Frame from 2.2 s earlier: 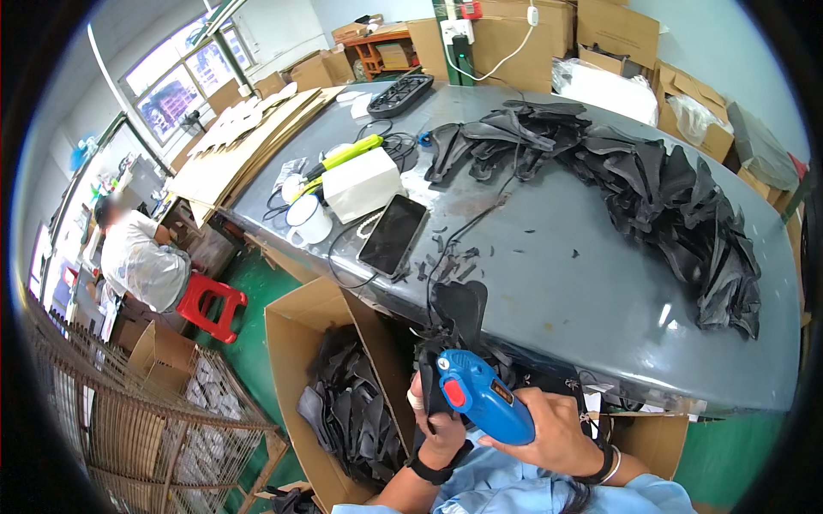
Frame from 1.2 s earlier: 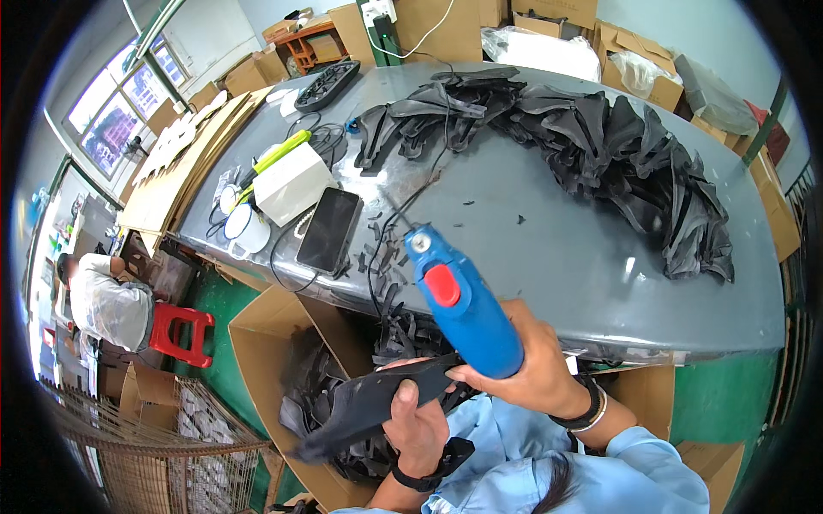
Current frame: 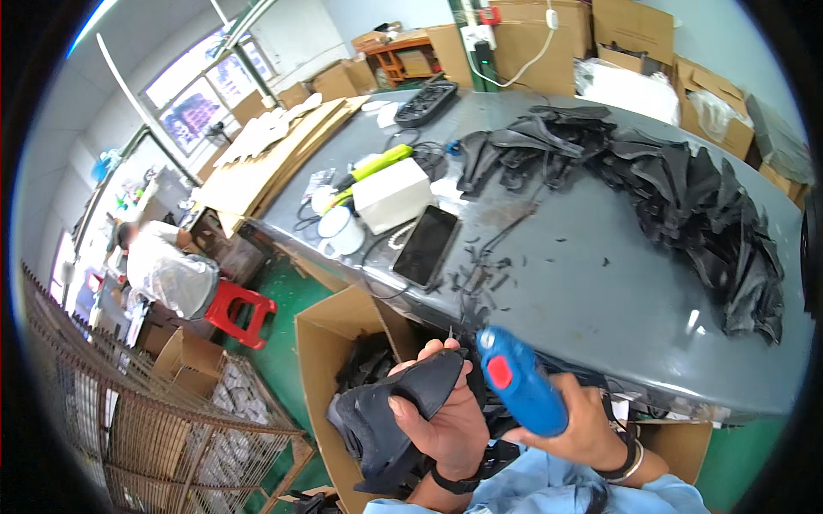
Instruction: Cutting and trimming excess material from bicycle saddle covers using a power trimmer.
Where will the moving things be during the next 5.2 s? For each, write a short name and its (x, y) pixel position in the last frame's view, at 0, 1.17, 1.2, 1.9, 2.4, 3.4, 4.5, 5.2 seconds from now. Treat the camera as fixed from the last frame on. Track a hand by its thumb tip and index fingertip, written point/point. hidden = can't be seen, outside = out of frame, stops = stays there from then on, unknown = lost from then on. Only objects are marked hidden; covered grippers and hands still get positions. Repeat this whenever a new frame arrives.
blue electric trimmer: (521, 382) (506, 407) (507, 407) (506, 412) (507, 410) (519, 394) (510, 408) (509, 411)
black saddle cover: (386, 411) (366, 411) (367, 411) (374, 417) (348, 383) (441, 379) (404, 422) (348, 391)
left hand: (388, 406)/(408, 352) (384, 385)/(396, 358) (388, 385)/(399, 358) (417, 390)/(408, 360) (450, 382)/(447, 359) (503, 421)/(504, 394) (429, 386)/(417, 359) (442, 390)/(450, 371)
right hand: (506, 439)/(542, 387) (521, 439)/(539, 406) (524, 438)/(538, 404) (513, 452)/(537, 414) (530, 445)/(539, 407) (520, 444)/(547, 395) (531, 448)/(541, 409) (542, 443)/(545, 411)

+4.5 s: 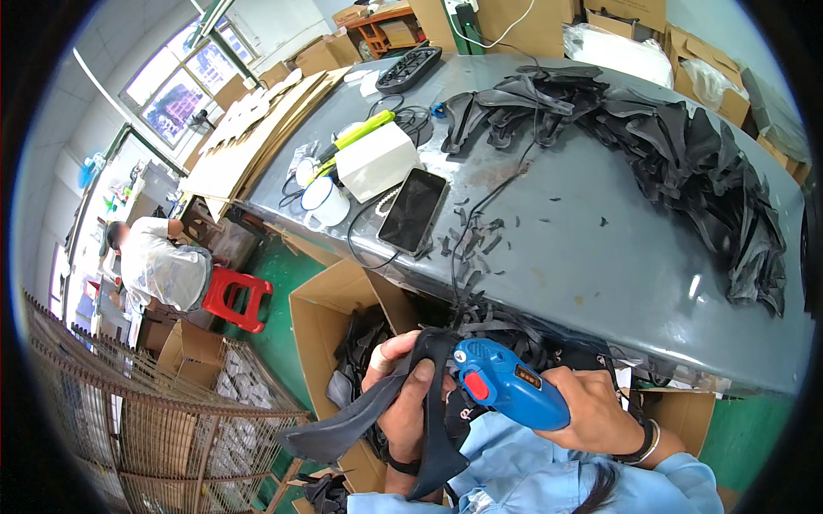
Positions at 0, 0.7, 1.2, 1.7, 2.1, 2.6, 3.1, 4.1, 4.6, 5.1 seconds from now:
blue electric trimmer: (509, 383) (509, 385) (496, 396) (499, 383) (499, 383) (500, 382) (507, 376) (520, 364) stops
black saddle cover: (396, 405) (337, 373) (362, 367) (393, 363) (406, 380) (406, 388) (448, 419) (399, 349) (368, 352) (386, 331)
left hand: (420, 364)/(406, 335) (436, 366)/(444, 345) (468, 368)/(478, 338) (374, 347)/(352, 320) (403, 360)/(378, 337) (424, 357)/(407, 330) (477, 404)/(488, 362) (398, 378)/(392, 337) (384, 365)/(391, 329) (416, 344)/(415, 328)
right hand: (534, 425)/(543, 383) (545, 419)/(547, 385) (529, 429)/(533, 393) (526, 416)/(534, 384) (519, 422)/(528, 384) (530, 416)/(536, 382) (527, 414)/(541, 372) (517, 413)/(547, 368) (539, 399)/(553, 365) (532, 405)/(542, 369)

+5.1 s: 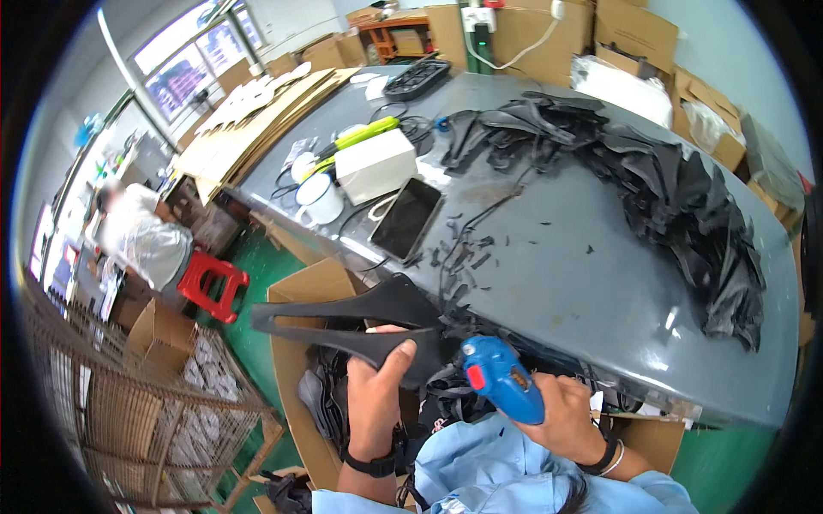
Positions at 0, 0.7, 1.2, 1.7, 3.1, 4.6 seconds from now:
blue electric trimmer: (502, 379) (546, 356) (609, 342) (595, 354) (597, 356) (628, 331)
black saddle cover: (379, 330) (331, 392) stops
bundle of black trimming scraps: (453, 379) (453, 379) (453, 379) (453, 379) (453, 379) (472, 362)
stack of black saddle covers: (464, 139) (464, 139) (464, 139) (464, 139) (494, 138) (576, 194)
left hand: (409, 346)/(408, 330) (369, 324)/(369, 320) (523, 154)/(511, 154) (528, 143)/(495, 129) (499, 160)/(486, 134) (465, 390)/(476, 372)
right hand: (514, 417)/(527, 383) (535, 397)/(564, 366) (587, 374)/(607, 364) (580, 381)/(599, 366) (579, 382)/(601, 366) (604, 365)/(620, 350)

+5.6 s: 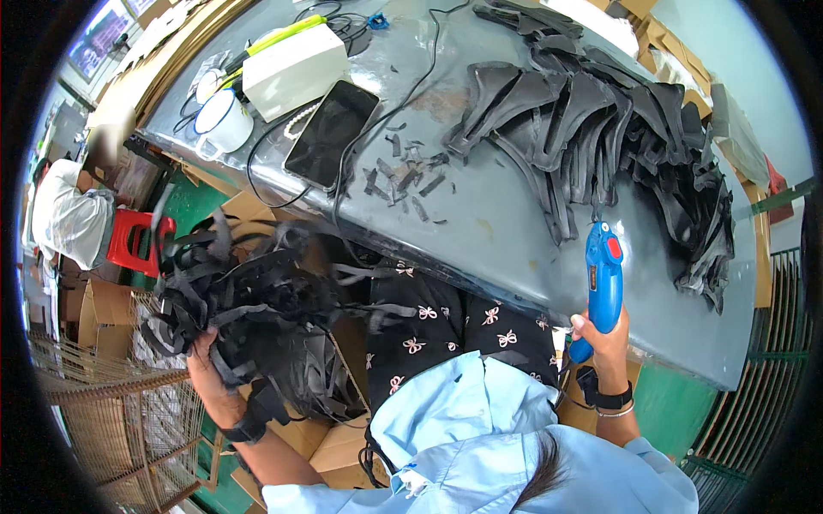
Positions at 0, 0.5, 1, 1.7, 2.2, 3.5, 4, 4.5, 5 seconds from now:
blue electric trimmer: (603, 279) (601, 282) (588, 281) (591, 279) (584, 260) (463, 368) (560, 235) (508, 289) (455, 366)
black saddle cover: (484, 103) (484, 103) (484, 103) (500, 170) (501, 341) (401, 296) (484, 351) (373, 387) (317, 419)
bundle of black trimming scraps: (251, 298) (364, 288) hidden hidden hidden hidden hidden hidden hidden
left hand: (215, 325)/(214, 310) (344, 268)/(328, 272) (445, 164)/(437, 146) (501, 245)/(489, 229) (457, 329)/(485, 316) (369, 414)/(372, 321) (393, 407)/(403, 366) (366, 381)/(396, 306) (304, 423)/(306, 335)
right hand: (575, 318)/(590, 300) (575, 320)/(590, 300) (566, 320)/(579, 298) (566, 322)/(580, 293) (564, 322)/(582, 282) (465, 427)/(498, 371) (521, 330)/(546, 267) (485, 384)/(521, 308) (462, 422)/(485, 367)

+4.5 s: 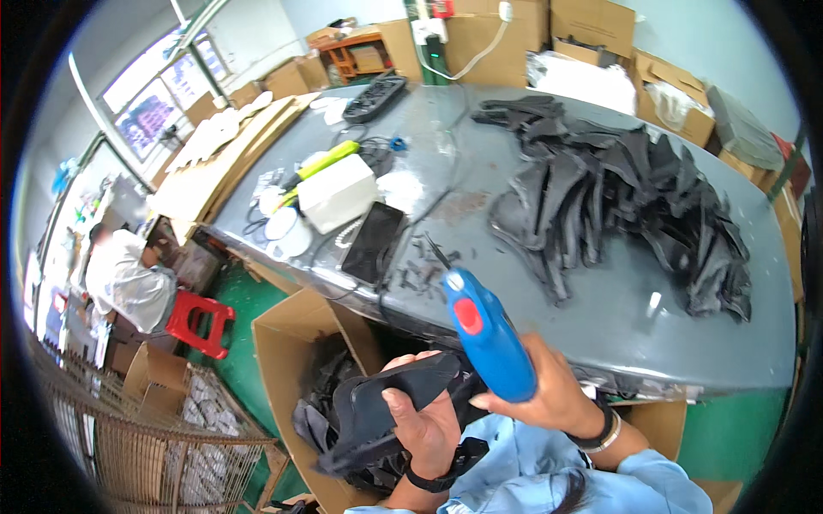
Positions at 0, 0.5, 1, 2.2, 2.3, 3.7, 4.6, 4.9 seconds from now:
blue electric trimmer: (489, 337) (463, 403) (479, 401) (479, 399) (479, 399) (485, 386) (481, 390) (444, 443)
black saddle cover: (392, 405) (349, 417) (331, 412) (341, 407) (340, 404) (400, 373) (390, 399) (380, 422)
left hand: (385, 395)/(409, 352) (341, 420)/(349, 367) (333, 388)/(357, 355) (403, 375)/(390, 349) (406, 374)/(393, 348) (476, 411)/(478, 377) (387, 391)/(381, 343) (398, 345)/(378, 318)
right hand: (477, 407)/(503, 351) (472, 450)/(487, 403) (500, 440)/(507, 401) (500, 441)/(504, 396) (501, 441)/(505, 396) (494, 439)/(501, 385) (489, 445)/(491, 390) (477, 478)/(465, 431)

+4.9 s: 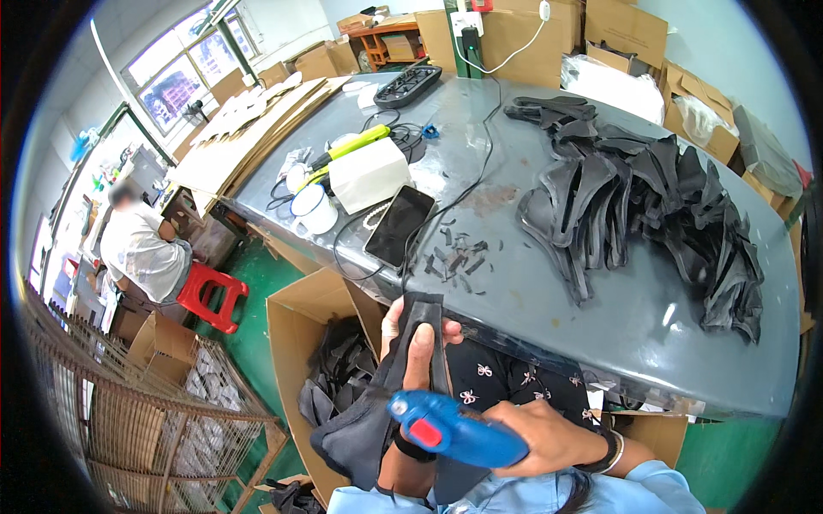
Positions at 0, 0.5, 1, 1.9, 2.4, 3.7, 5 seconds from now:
blue electric trimmer: (458, 432) (497, 400) (494, 399) (486, 407) (489, 394) (478, 393) (543, 291)
black saddle cover: (399, 405) (378, 418) (377, 419) (313, 390) (356, 359) (386, 394) (477, 373)
left hand: (425, 328)/(405, 299) (400, 364)/(389, 341) (425, 370)/(409, 345) (433, 378)/(446, 362) (418, 366)/(419, 318) (410, 366)/(391, 338) (493, 412)/(503, 363)
right hand: (487, 470)/(481, 421) (514, 445)/(522, 397) (512, 445)/(519, 398) (519, 441)/(520, 402) (514, 430)/(519, 395) (503, 430)/(511, 392) (520, 357)/(546, 311)

